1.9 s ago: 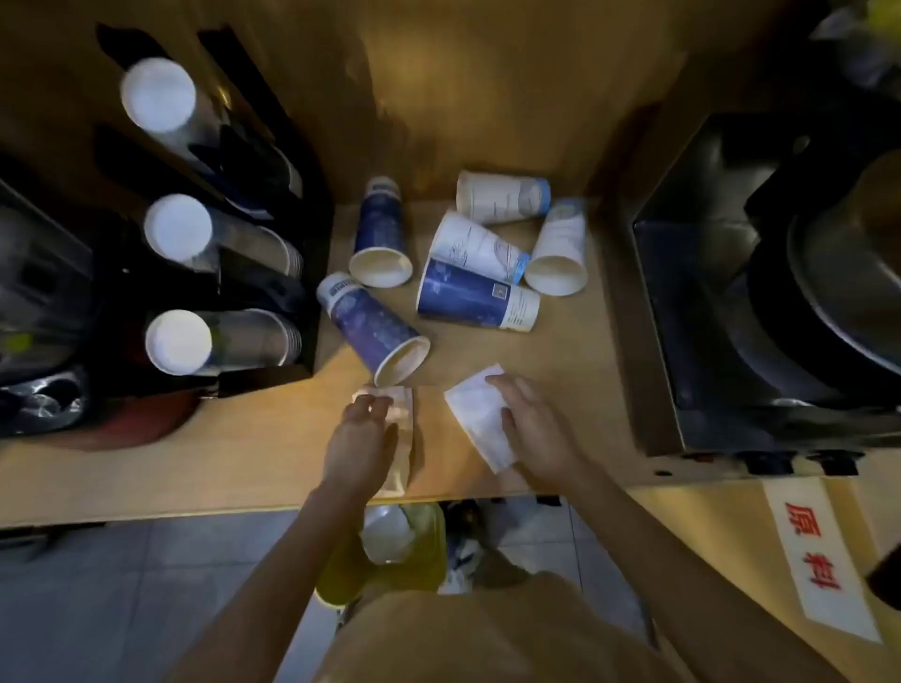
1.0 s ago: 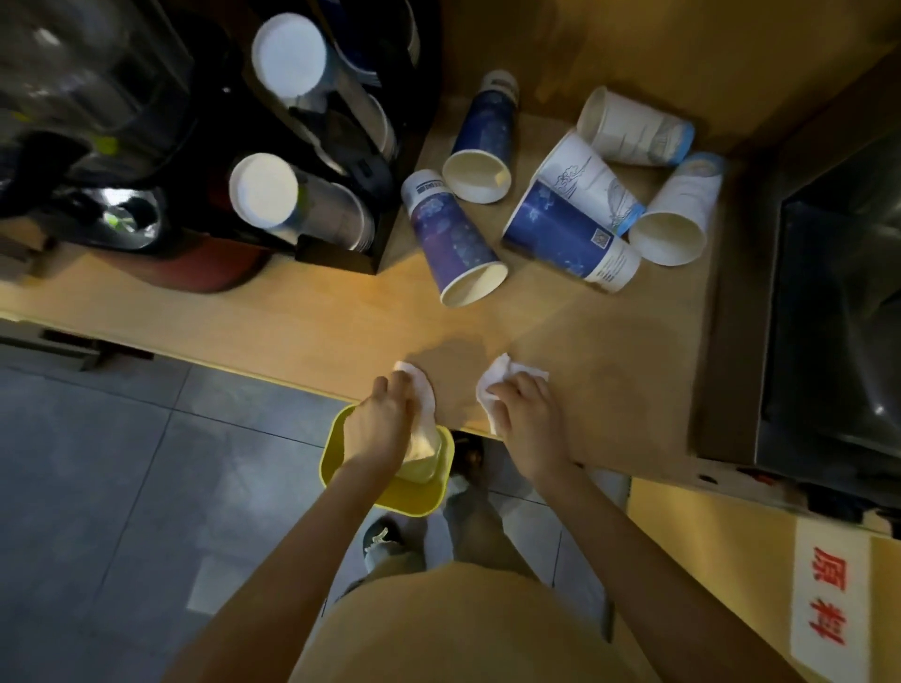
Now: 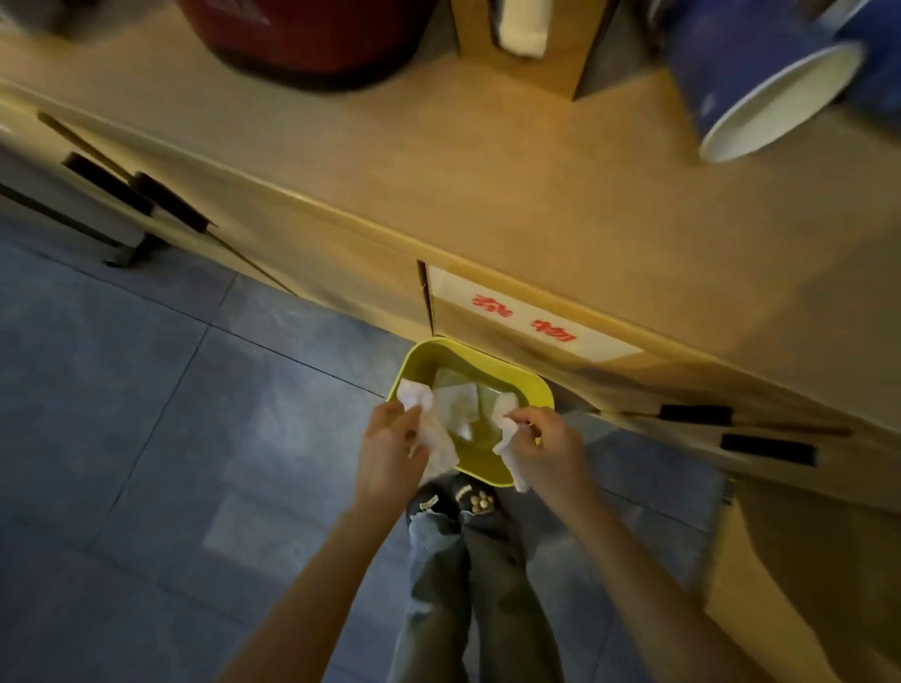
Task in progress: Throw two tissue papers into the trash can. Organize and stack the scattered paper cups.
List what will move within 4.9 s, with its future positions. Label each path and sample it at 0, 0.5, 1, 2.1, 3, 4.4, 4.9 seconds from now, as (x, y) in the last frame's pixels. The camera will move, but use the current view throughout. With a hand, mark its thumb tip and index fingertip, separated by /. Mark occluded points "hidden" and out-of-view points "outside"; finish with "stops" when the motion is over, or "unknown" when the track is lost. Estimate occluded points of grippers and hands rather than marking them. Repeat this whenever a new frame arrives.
white tissue paper: (429, 430) (457, 425) (444, 403) hidden hidden hidden hidden
white tissue paper: (508, 437) (480, 420) (479, 423) hidden hidden hidden hidden
left hand: (421, 445)/(418, 408) (449, 419)/(450, 408) (459, 429)/(450, 425) unknown
right hand: (519, 431)/(505, 424) (488, 423)/(479, 418) (491, 421)/(485, 410) unknown

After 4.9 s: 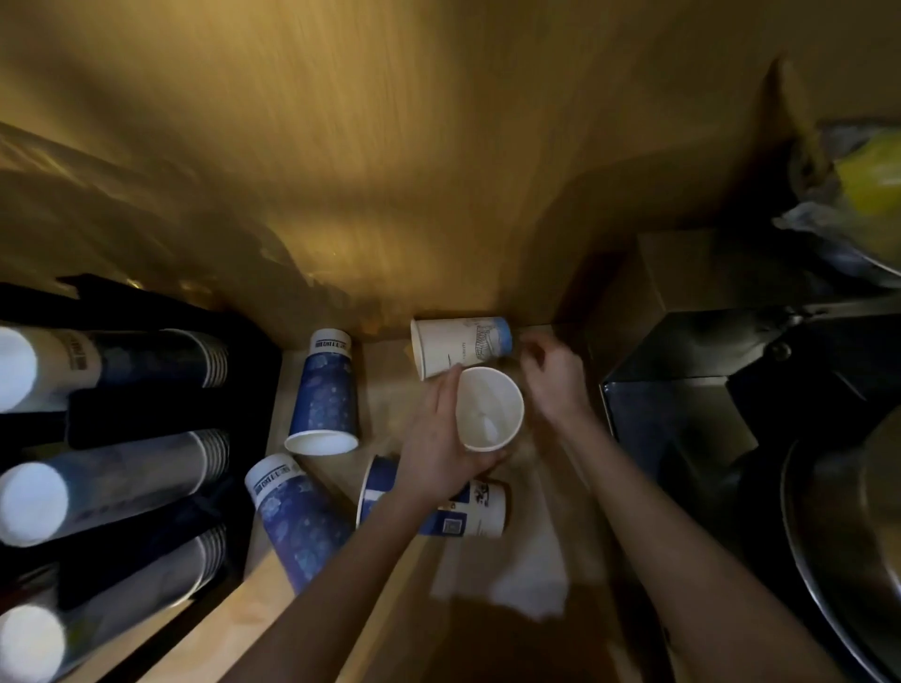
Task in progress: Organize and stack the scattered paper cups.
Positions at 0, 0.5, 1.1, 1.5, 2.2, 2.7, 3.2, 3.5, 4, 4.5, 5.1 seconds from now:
white paper cup with light blue base: (486, 410) (485, 412) (484, 414) (482, 432) (544, 439) (538, 433) (532, 427) stops
white paper cup with light blue base: (459, 344) (451, 352) (498, 285) (485, 395) (546, 405) (514, 406) (539, 404) stops
dark blue paper cup: (298, 518) (298, 518) (298, 518) (298, 518) (298, 518) (298, 518) (316, 537) (321, 534) (249, 472) (328, 484) (369, 476)
dark blue paper cup: (450, 510) (450, 510) (450, 510) (450, 510) (450, 510) (450, 510) (404, 503) (406, 495) (383, 485) (406, 502) (373, 529)
left hand: (512, 451)/(458, 358) (499, 453)/(461, 366) (507, 456)/(469, 370) (510, 453)/(465, 377) (556, 466)/(520, 374) (453, 435)/(445, 375) (298, 546)/(329, 473) (314, 569)/(341, 497) (281, 526)/(223, 462) (375, 556)/(289, 447) (405, 533)/(303, 444)
right hand: (528, 352)/(523, 337) (470, 361)/(469, 317) (471, 352)/(513, 280) (456, 452)/(522, 359) (526, 448)/(577, 389) (480, 420)/(499, 357) (383, 544)/(391, 439) (388, 526)/(400, 441) (375, 532)/(414, 446) (371, 540)/(412, 455) (375, 545)/(393, 454)

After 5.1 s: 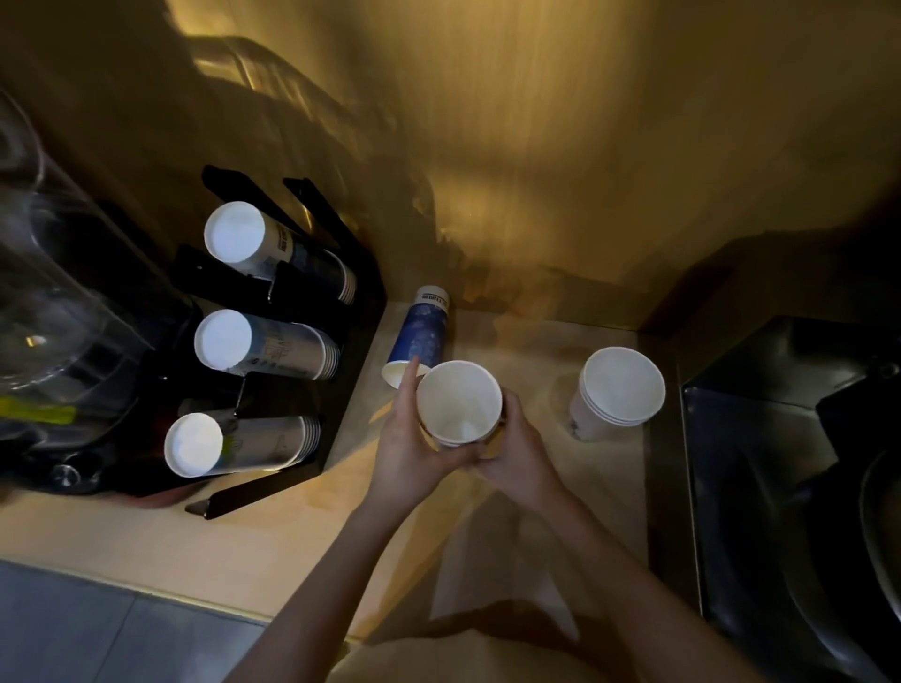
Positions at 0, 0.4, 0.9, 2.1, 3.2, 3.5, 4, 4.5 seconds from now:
dark blue paper cup: (459, 404) (457, 405) (457, 403) (445, 441) hidden hidden hidden hidden
dark blue paper cup: (459, 442) hidden hidden (449, 458) (313, 287) (209, 176) (142, 159) (224, 202)
dark blue paper cup: (420, 335) (420, 335) (420, 331) (444, 413) hidden hidden hidden hidden
left hand: (487, 451)/(419, 356) (481, 449)/(430, 363) (480, 447)/(430, 362) (483, 452)/(433, 374) (312, 486)/(277, 375) (114, 319)/(73, 213) (40, 114)/outside (207, 200)/(136, 131)
right hand: (453, 461)/(482, 393) (481, 367)/(467, 336) (417, 371)/(400, 339) (448, 433)/(493, 348) (294, 345)/(307, 348) (181, 315)/(261, 218) (172, 265)/(208, 152) (211, 235)/(238, 147)

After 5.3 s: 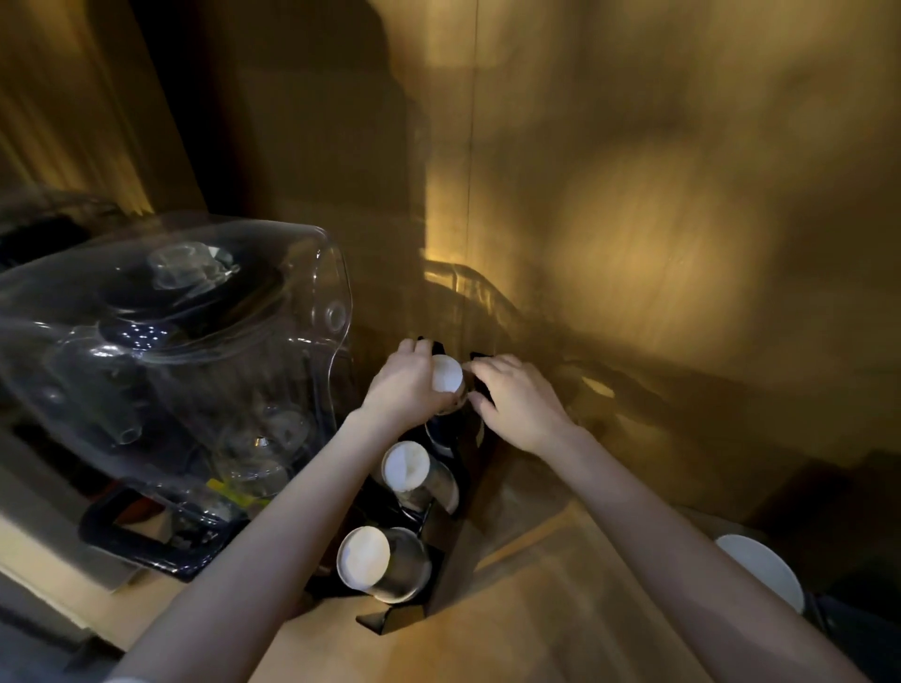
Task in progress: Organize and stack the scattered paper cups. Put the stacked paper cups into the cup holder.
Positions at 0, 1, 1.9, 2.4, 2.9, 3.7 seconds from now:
white paper cup with light blue base: hidden (777, 629) (649, 503) (464, 521) (303, 572) (356, 572)
white paper cup with light blue base: (760, 572) (763, 583) (623, 533) hidden hidden hidden
left hand: (459, 394)/(431, 350) (755, 614)/(733, 525) (605, 483)/(632, 553) (456, 627)/(425, 507) (314, 640)/(312, 496) (375, 588)/(368, 511)
right hand: (470, 390)/(465, 364) (792, 608)/(834, 580) (671, 561)/(675, 522) (435, 596)/(459, 526) (319, 608)/(382, 510) (378, 578)/(382, 543)

